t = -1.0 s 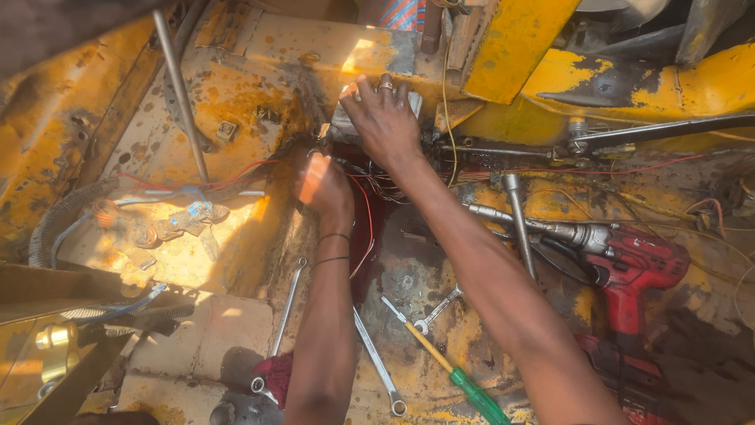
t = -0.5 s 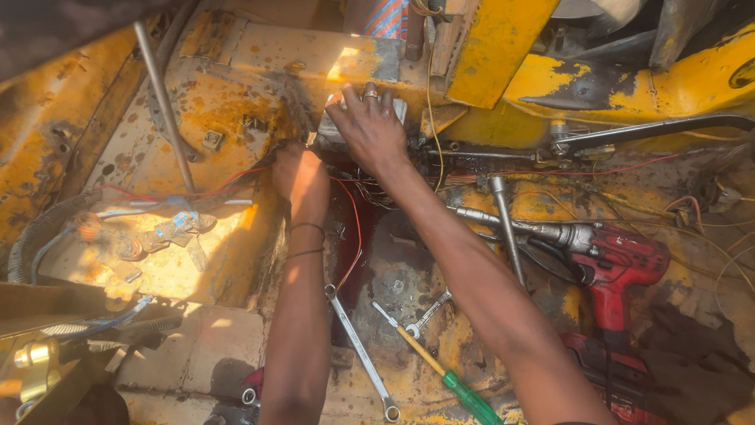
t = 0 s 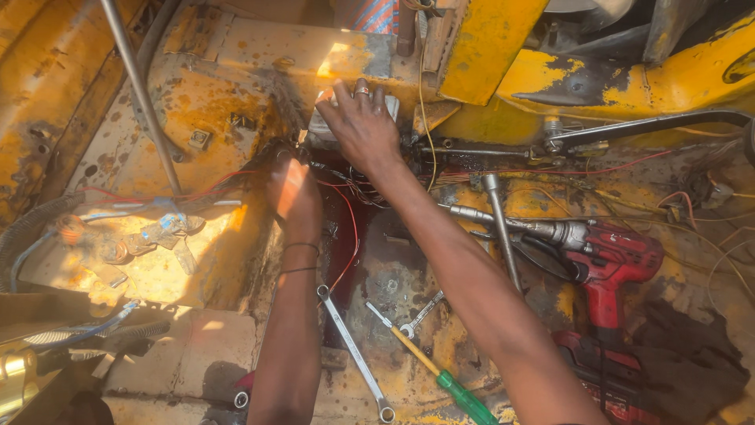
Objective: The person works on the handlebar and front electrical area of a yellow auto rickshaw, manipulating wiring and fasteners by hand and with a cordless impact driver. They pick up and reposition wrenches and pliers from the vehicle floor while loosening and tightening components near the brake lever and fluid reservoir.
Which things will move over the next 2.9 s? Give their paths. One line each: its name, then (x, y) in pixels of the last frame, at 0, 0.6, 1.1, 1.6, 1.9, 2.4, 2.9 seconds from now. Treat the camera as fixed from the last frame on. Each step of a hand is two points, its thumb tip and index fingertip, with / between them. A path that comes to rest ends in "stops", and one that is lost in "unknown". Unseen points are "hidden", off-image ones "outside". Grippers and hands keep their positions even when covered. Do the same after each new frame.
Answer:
left hand: (309, 165)/(295, 159) (308, 166)/(302, 163) (307, 162)/(301, 170) (316, 169)/(308, 171) (301, 159)/(297, 166) (295, 154)/(292, 152) (305, 161)/(297, 158)

